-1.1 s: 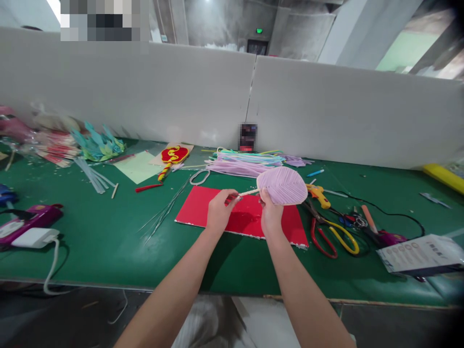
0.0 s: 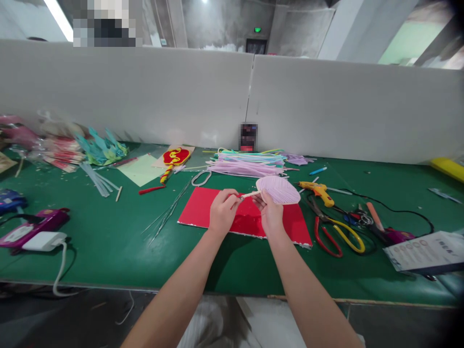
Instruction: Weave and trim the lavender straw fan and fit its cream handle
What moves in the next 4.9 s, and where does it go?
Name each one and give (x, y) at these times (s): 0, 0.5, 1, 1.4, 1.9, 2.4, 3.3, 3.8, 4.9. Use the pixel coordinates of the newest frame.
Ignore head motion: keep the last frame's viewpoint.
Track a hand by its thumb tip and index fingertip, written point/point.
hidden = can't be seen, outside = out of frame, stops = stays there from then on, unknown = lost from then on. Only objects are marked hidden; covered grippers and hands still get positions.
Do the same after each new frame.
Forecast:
lavender woven fan with cream handle: (278, 190) (275, 195) (286, 186) (285, 185) (279, 182) (282, 184) (284, 186) (288, 181) (277, 190)
left hand: (240, 200)/(241, 204) (242, 201)/(243, 205) (237, 197)/(236, 199) (238, 196)/(233, 193) (238, 200)/(234, 199) (238, 197)/(237, 199) (240, 200)/(242, 199) (239, 198)/(238, 201) (231, 203)/(231, 199)
right hand: (264, 190)/(261, 191) (262, 192)/(262, 193) (263, 190)/(261, 188) (263, 189)/(264, 184) (260, 190)/(260, 186) (264, 190)/(263, 186) (267, 189)/(267, 186) (264, 188)/(260, 187) (249, 197)/(252, 197)

